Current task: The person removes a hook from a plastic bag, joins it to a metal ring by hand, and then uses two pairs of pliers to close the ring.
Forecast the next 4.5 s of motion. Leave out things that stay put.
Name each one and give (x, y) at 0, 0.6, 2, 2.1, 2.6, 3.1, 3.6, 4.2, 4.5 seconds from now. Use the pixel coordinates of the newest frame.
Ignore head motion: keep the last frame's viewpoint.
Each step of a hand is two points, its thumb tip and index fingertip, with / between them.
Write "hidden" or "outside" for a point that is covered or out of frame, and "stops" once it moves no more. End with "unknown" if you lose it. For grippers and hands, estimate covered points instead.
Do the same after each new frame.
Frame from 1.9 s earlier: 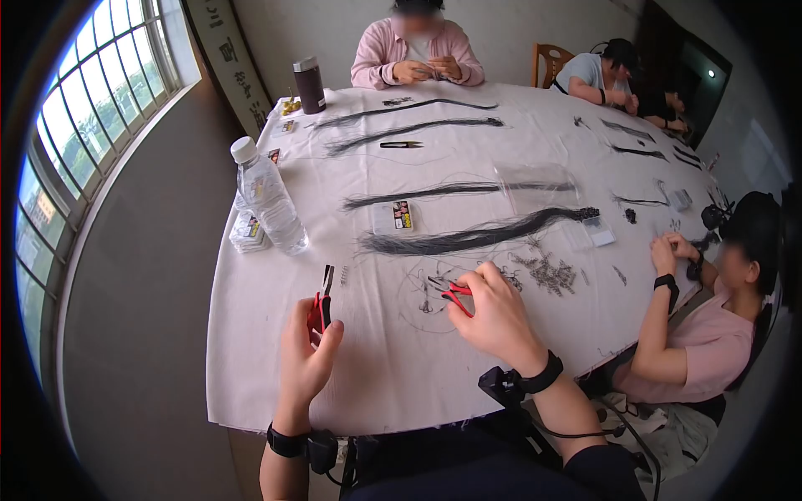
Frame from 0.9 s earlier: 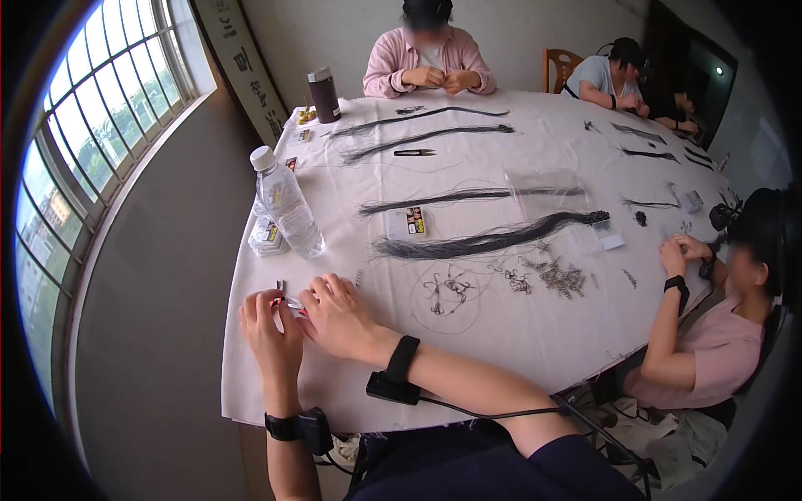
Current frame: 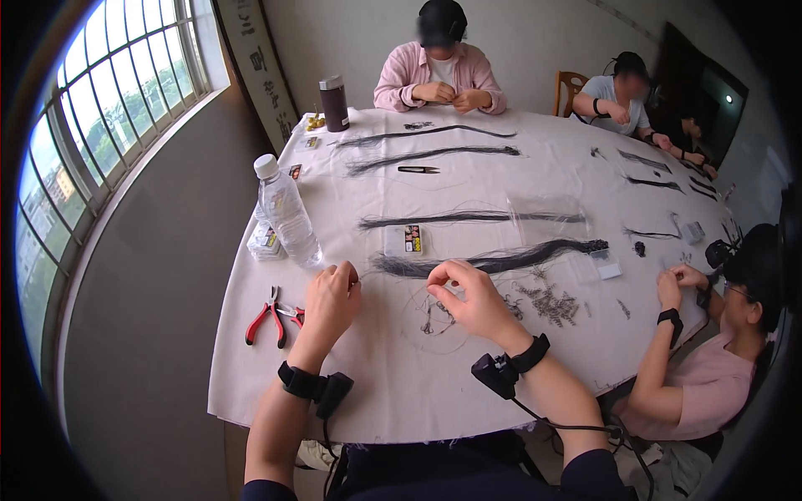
small metal ring: hidden (454, 295) (429, 308) (430, 308) (430, 310) (431, 310) (415, 298) (421, 304) (421, 303)
left hand: (357, 285)/(353, 277) (374, 298)/(382, 287) (421, 320)/(421, 314) (420, 320)/(422, 313) (419, 318)/(427, 310) (421, 317)/(426, 310) (408, 305)/(410, 297) (411, 311)/(414, 305) (412, 311)/(415, 305)
right hand: (432, 290)/(434, 284) (458, 290)/(460, 286) (439, 312)/(438, 298) (438, 313)/(435, 302) (436, 315)/(434, 309) (439, 310)/(434, 305) (472, 324)/(467, 318) (467, 329)/(463, 323) (467, 334)/(464, 330)

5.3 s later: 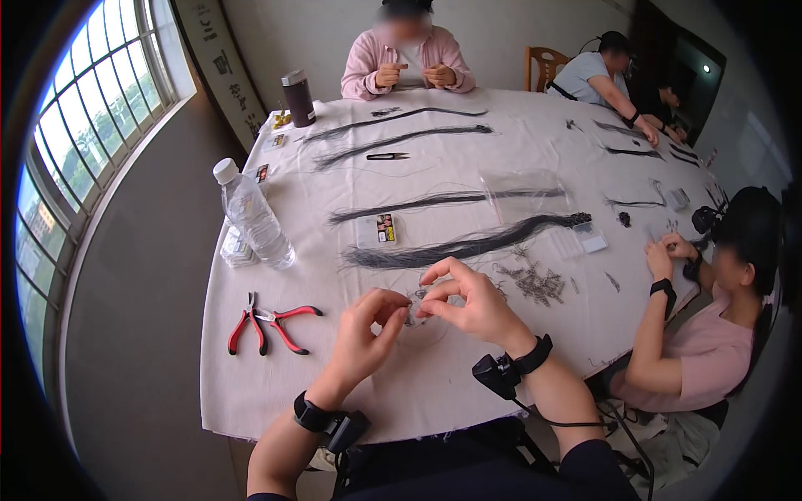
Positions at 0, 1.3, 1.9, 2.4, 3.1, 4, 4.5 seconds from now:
right hand: (426, 304)/(429, 284) (422, 300)/(418, 280) (421, 304)/(420, 277) (425, 307)/(421, 273) (420, 308)/(412, 296) (422, 304)/(417, 303) (421, 306)/(419, 304)

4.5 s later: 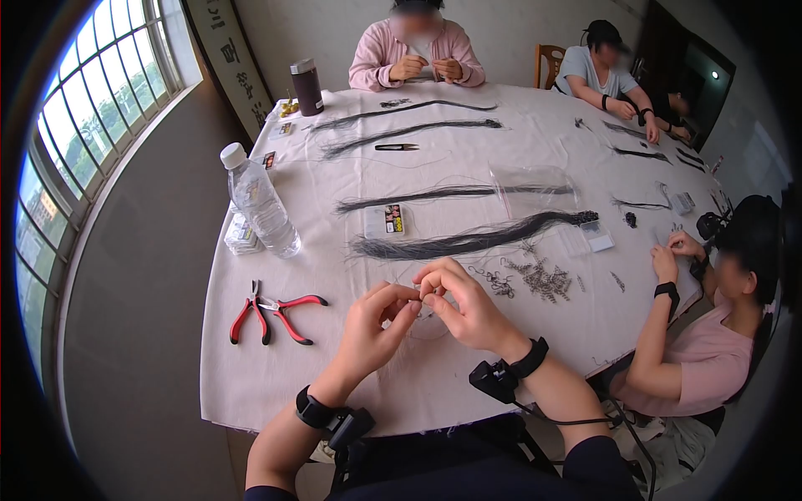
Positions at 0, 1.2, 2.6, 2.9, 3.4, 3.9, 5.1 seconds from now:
left hand: (415, 309)/(417, 298) (412, 302)/(412, 305) (397, 291)/(399, 294) (405, 299)/(402, 301) stops

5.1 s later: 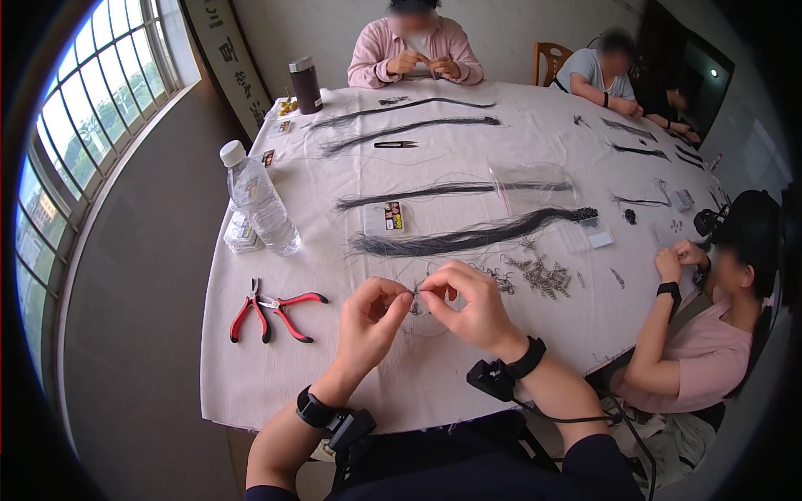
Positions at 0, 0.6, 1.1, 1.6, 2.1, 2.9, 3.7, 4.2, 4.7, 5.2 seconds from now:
right hand: (426, 295)/(428, 289) (426, 296)/(429, 294) (422, 301)/(428, 297) (421, 303)/(427, 299) (422, 301)/(428, 295) (426, 299)/(427, 292) (432, 286)/(423, 285) (420, 307)/(407, 310) (424, 300)/(413, 305) (422, 293)/(418, 304)

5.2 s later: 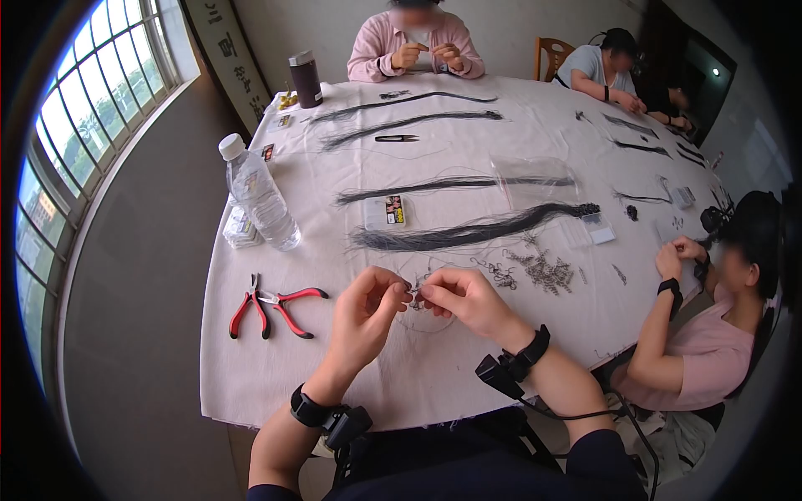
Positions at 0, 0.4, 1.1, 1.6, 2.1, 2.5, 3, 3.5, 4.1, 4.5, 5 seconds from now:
left hand: (401, 284)/(401, 286) (392, 279)/(398, 285) (393, 280)/(399, 287) (384, 277)/(393, 283) (387, 279)/(395, 284) (391, 280)/(398, 286) (396, 282)/(401, 287) (397, 286)/(400, 295) (409, 296)/(410, 292) stops
right hand: (424, 288)/(419, 300) (426, 288)/(424, 290) (424, 293)/(423, 293) (427, 299)/(424, 287) (426, 296)/(425, 288) (430, 288)/(427, 283) (427, 287)/(423, 286) (426, 303)/(426, 299) (432, 292)/(434, 290) stops

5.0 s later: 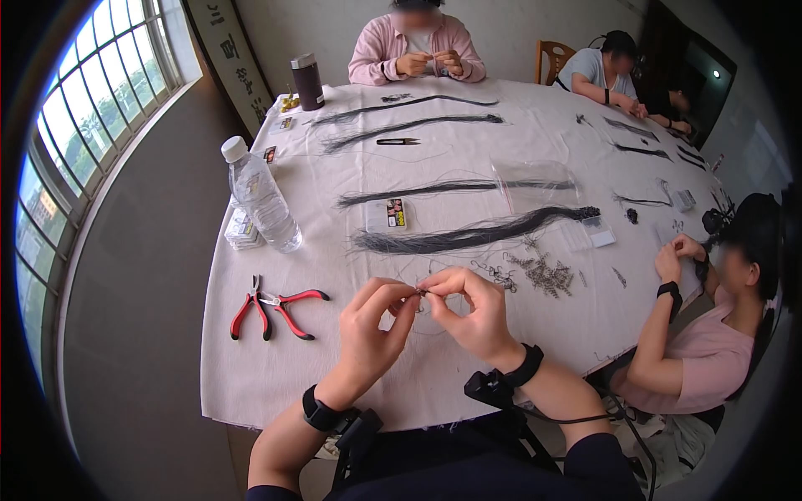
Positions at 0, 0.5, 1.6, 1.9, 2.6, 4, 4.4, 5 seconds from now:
left hand: (414, 299)/(412, 293) (411, 298)/(412, 291) (415, 302)/(414, 296) (413, 300)/(411, 293) (414, 303)/(414, 296) (401, 287)/(402, 286) (401, 288)/(401, 285) (413, 298)/(420, 294)
right hand: (431, 298)/(435, 293) (426, 305)/(434, 298) (428, 295)/(443, 287) (430, 294)/(442, 287) (428, 292)/(432, 284) (424, 297)/(417, 292) (444, 273)/(435, 274) (435, 284)/(432, 284)

